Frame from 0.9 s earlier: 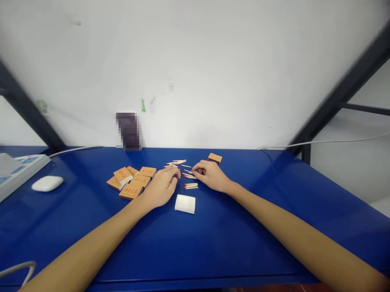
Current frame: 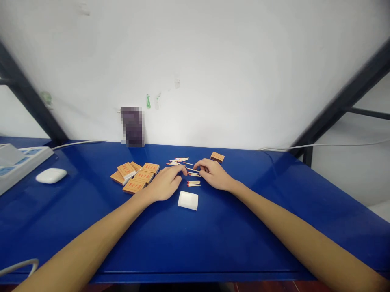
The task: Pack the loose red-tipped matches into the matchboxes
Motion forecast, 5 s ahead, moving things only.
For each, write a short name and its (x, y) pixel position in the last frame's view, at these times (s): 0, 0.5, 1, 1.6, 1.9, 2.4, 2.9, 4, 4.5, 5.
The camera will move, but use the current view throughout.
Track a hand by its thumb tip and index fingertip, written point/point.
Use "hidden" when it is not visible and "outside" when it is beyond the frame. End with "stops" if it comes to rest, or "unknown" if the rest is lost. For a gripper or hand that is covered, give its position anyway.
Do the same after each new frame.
left hand: (178, 176)/(188, 176) (178, 178)/(186, 178) (176, 173)/(183, 175) (177, 173)/(183, 178) (177, 174)/(184, 178) (177, 174)/(183, 177) (169, 166)/(174, 166) (173, 173)/(180, 160) (174, 175)/(184, 164) (174, 174)/(184, 167)
right hand: (203, 171)/(194, 171) (203, 171)/(194, 172) (201, 170)/(194, 172) (201, 173)/(195, 173) (201, 171)/(196, 172) (201, 171)/(195, 175) (197, 173)/(189, 176) (194, 171)/(188, 164) (194, 172)/(187, 166) (194, 174)/(186, 171)

